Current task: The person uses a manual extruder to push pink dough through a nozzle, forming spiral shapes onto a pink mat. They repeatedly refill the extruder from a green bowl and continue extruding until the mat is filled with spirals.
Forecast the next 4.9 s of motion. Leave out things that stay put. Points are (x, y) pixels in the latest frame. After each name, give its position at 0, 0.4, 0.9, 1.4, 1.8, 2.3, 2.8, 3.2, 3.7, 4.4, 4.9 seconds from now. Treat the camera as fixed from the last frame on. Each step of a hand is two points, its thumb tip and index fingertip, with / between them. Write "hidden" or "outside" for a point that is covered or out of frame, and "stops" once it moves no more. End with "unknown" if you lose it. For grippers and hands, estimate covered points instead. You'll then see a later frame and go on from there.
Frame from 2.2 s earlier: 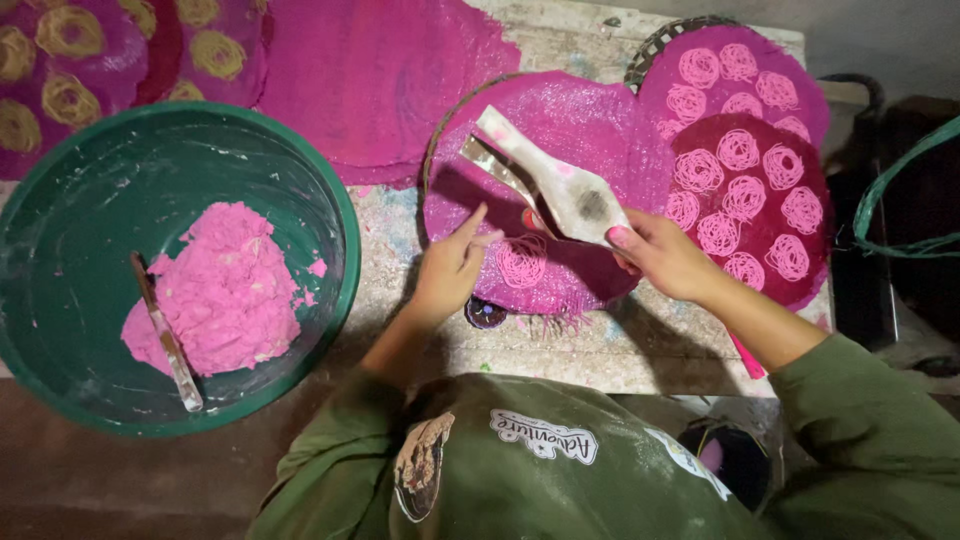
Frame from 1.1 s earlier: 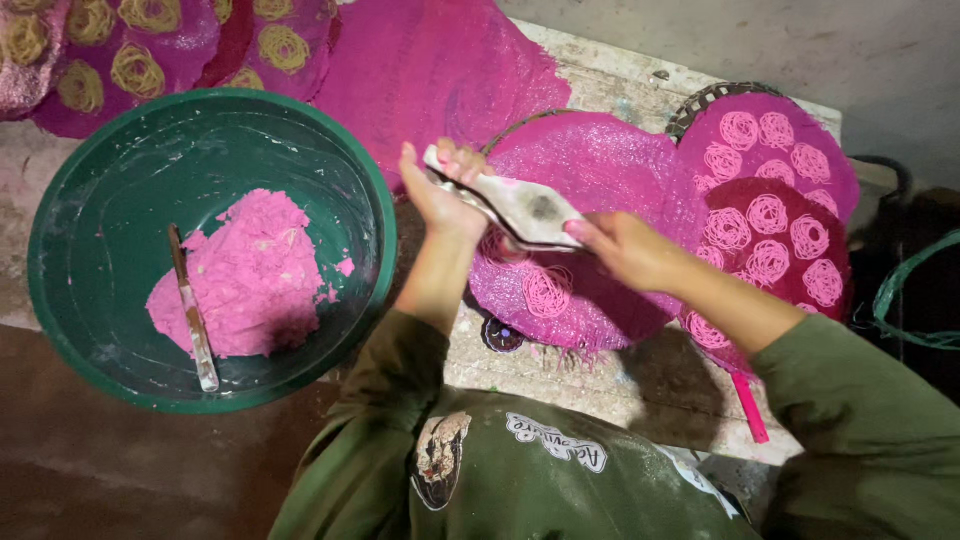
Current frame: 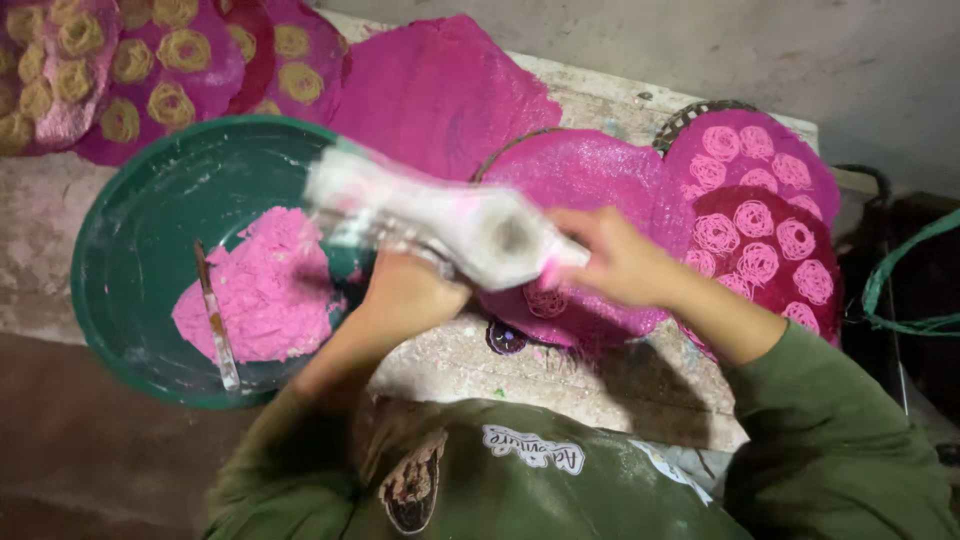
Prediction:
metal hand-press dough extruder: (468, 229) (300, 450) (135, 314) (38, 234) outside (43, 273) outside (8, 258) (23, 271) (15, 284) outside
dough-smeared knife: (214, 316) (214, 316) (214, 316) (214, 316) (214, 316) (214, 316) (231, 215) (150, 246) (234, 310) (148, 232) (182, 258)
left hand: (490, 267)/(487, 223) (308, 439)/(331, 406) (101, 375)/(151, 360) (121, 287)/(121, 272) (72, 268)/(23, 254) (65, 327)/(77, 299) outside (15, 334)/(51, 299) (56, 328)/(61, 304) (96, 319)/(20, 273) (72, 322)/outside
right hand: (541, 289)/(534, 247) (351, 458)/(388, 408) (239, 232)/(205, 217) (63, 245)/(9, 201) (88, 230)/(61, 213) (179, 305)/(187, 293) (237, 246)/(230, 241) (141, 287)/(92, 244) (252, 319)/(213, 301) (174, 279)/(114, 236) (238, 273)/(171, 252)

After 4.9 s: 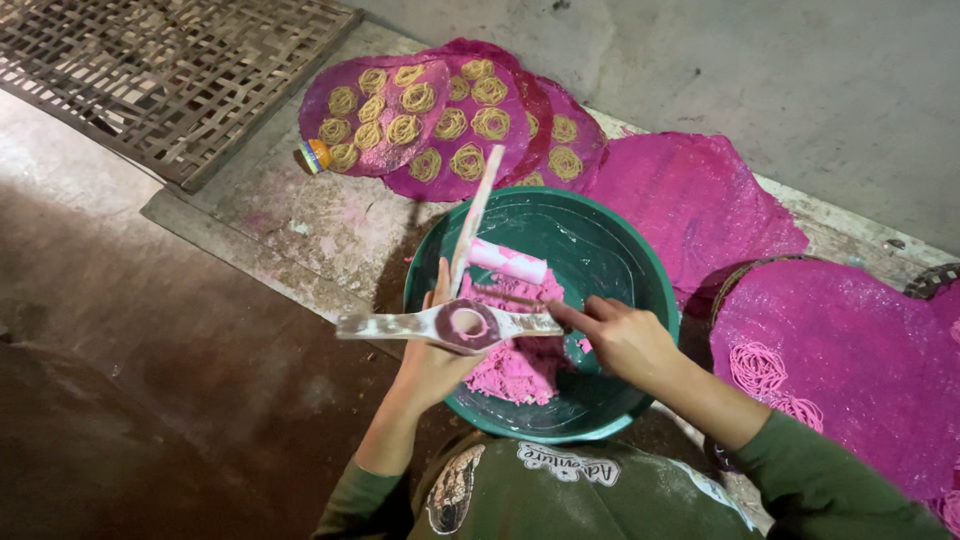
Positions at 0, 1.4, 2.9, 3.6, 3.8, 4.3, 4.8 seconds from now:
metal hand-press dough extruder: (463, 300) (440, 296) (442, 259) (500, 301) (486, 310) (486, 308) (433, 257)
dough-smeared knife: (525, 301) (565, 357) (531, 339) (548, 307) (537, 329) (528, 321) (493, 314)
left hand: (496, 342)/(437, 260) (459, 307)/(431, 263) (468, 287)/(453, 245) (509, 320)/(496, 273) (500, 343)/(491, 287) (493, 334)/(494, 279) (452, 284)/(416, 241)
right hand: (596, 333)/(558, 302) (615, 369)/(586, 369) (553, 360)/(526, 324) (561, 328)/(559, 320) (565, 340)/(554, 331) (549, 341)/(548, 330) (536, 350)/(516, 321)

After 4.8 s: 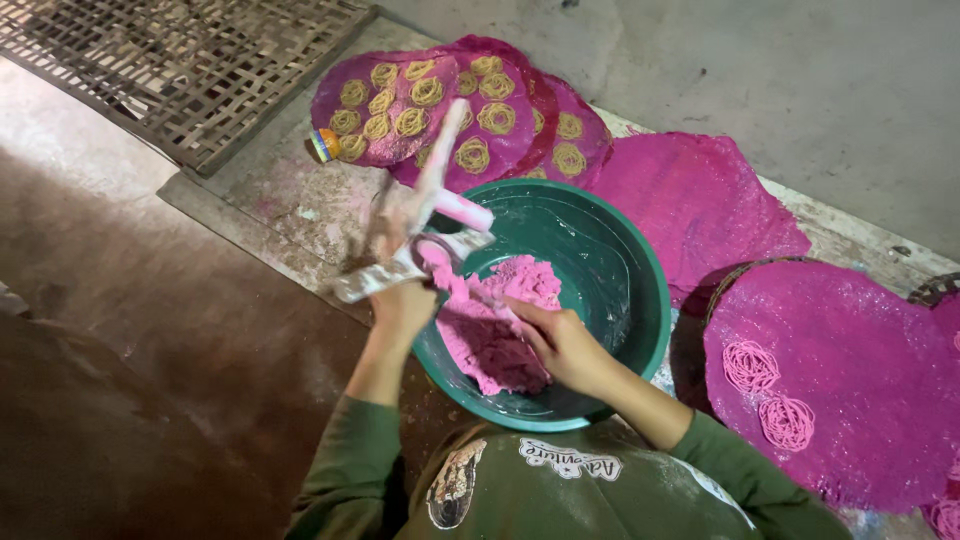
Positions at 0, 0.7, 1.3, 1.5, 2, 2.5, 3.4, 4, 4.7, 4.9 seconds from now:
metal hand-press dough extruder: (427, 237) (768, 387) outside outside outside outside (876, 343) (867, 338) (868, 333) (885, 339)
dough-smeared knife: (487, 300) (488, 318) (489, 334) stops
round pink mesh mat: (828, 382) (828, 382) (828, 382) (828, 382) (841, 373) (824, 353) (861, 332) stops
left hand: (446, 264)/(412, 221) (688, 421)/(702, 384) (928, 506)/(933, 470) (920, 382)/(931, 336) (776, 312)/(769, 295) (784, 407)/(736, 364) (806, 257)/(823, 259) (787, 252)/(806, 259) (778, 296)/(800, 310) (774, 359)/(776, 334)
right hand: (522, 330)/(504, 300) (931, 404)/(937, 291) outside outside outside outside/(956, 483) (934, 397)/(925, 450) (929, 389)/(904, 428) (947, 386)/(901, 391) outside/(912, 396)

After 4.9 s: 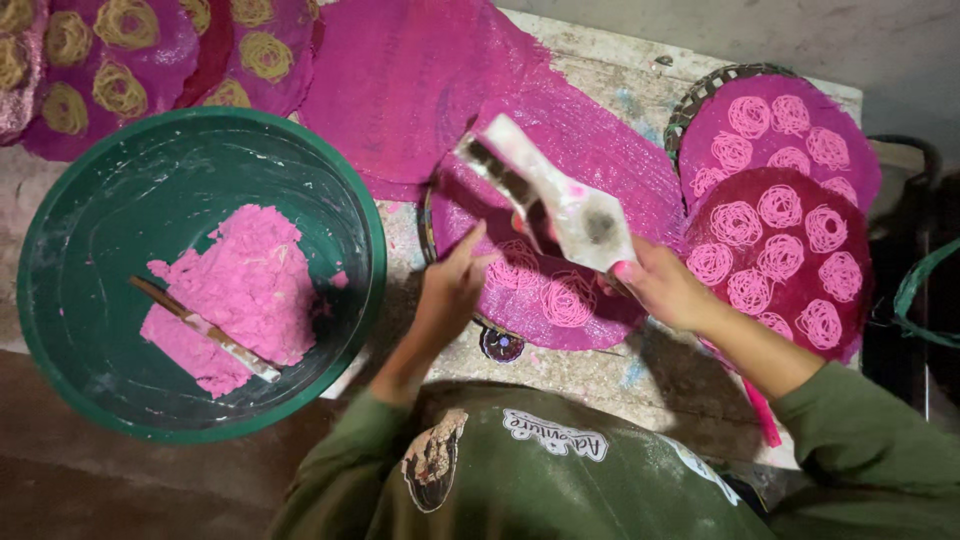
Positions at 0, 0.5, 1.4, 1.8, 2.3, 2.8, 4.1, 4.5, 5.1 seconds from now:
metal hand-press dough extruder: (562, 210) (626, 234) (519, 166) (509, 157) (505, 145) (509, 146) (601, 185) (619, 166) (623, 145)
left hand: (476, 264)/(480, 232) (497, 306)/(487, 296) (384, 86)/(424, 97) (387, 92)/(414, 97) (385, 72)/(414, 76) (423, 133)/(466, 135) (485, 87)/(521, 118) (515, 83)/(562, 92) (555, 152)/(552, 146)
right hand: (621, 265)/(604, 261) (682, 302)/(618, 289) (591, 189)/(589, 240) (570, 181)/(593, 210) (570, 171)/(581, 182) (567, 180)/(564, 200) (653, 213)/(657, 244) (678, 201)/(684, 227) (679, 187)/(673, 203)

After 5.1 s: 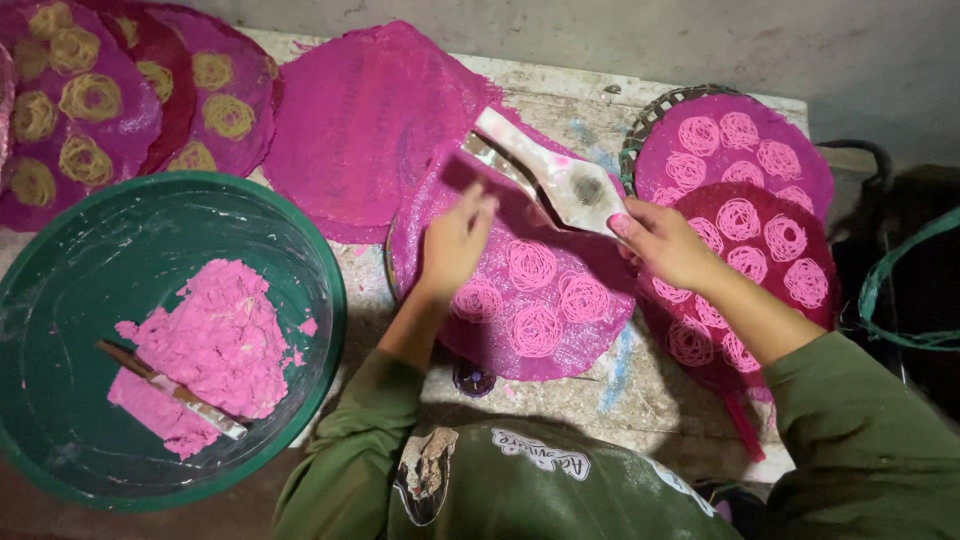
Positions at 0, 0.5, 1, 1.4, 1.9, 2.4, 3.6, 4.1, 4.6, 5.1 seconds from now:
metal hand-press dough extruder: (558, 183) (490, 173) (486, 170) (509, 148) (539, 130) (609, 184) (305, 479) (132, 512) outside outside
dough-smeared knife: (174, 388) (174, 388) (174, 388) (174, 388) (174, 388) (174, 388) (174, 388) (174, 388) (174, 388) (158, 411)
left hand: (490, 195)/(492, 188) (369, 93)/(407, 125) (373, 100)/(407, 124) (406, 98)/(462, 97) (459, 173)/(464, 145) (466, 214)/(470, 206) outside/(459, 495) (144, 492)/(161, 473) (70, 466)/(102, 452) outside
right hand: (612, 220)/(613, 234) (537, 190)/(540, 193) (539, 183)/(556, 203) (565, 171)/(580, 182) (581, 169)/(591, 187) (643, 238)/(613, 230) (457, 531)/(467, 432) outside outside (145, 401)/(160, 388)

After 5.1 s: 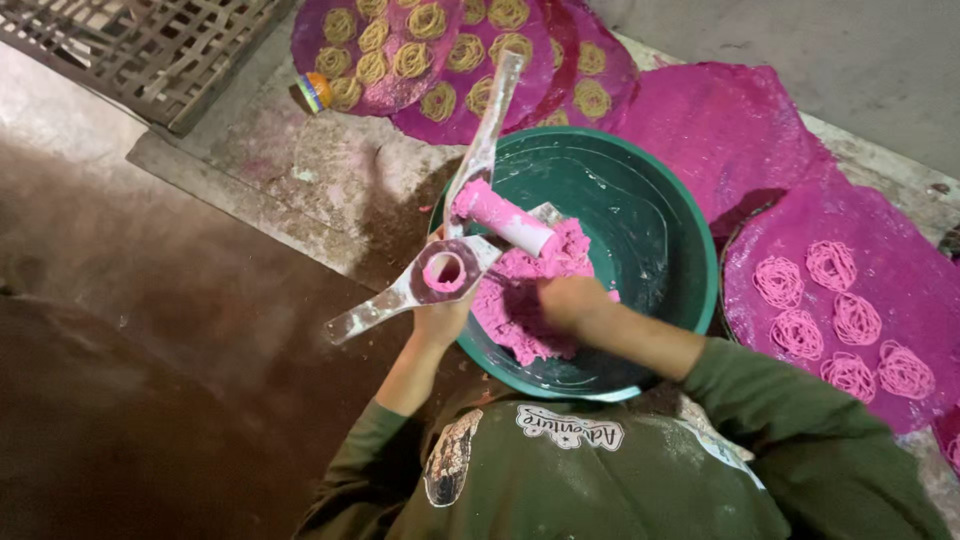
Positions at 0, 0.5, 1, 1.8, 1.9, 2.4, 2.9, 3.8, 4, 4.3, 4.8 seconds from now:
metal hand-press dough extruder: (458, 247) (452, 244) (458, 238) (531, 265) (508, 244) (539, 244) (493, 217) (537, 235) (553, 260) (529, 257) (394, 195)
dough-smeared knife: (567, 324) (564, 334) (560, 345) (595, 295) (621, 261) (642, 267) (612, 227) (631, 269) (601, 275) (618, 264) (581, 259)
left hand: (483, 263)/(465, 236) (484, 260)/(470, 249) (486, 258)/(466, 233) (546, 287)/(537, 258) (527, 269)/(503, 229) (546, 258)/(548, 212) (520, 238)/(505, 204) (526, 242)/(511, 192) (551, 287)/(569, 226) (542, 281)/(529, 223) (428, 230)/(417, 214)
right hand: (546, 303)/(551, 297) (538, 281)/(546, 265) (597, 359)/(574, 348) (630, 307)/(606, 287) (689, 291)/(664, 262) (714, 290)/(680, 261) (681, 269)/(650, 219) (647, 278)/(642, 269) (616, 294)/(612, 278) (688, 286)/(658, 267) (641, 287)/(638, 280)

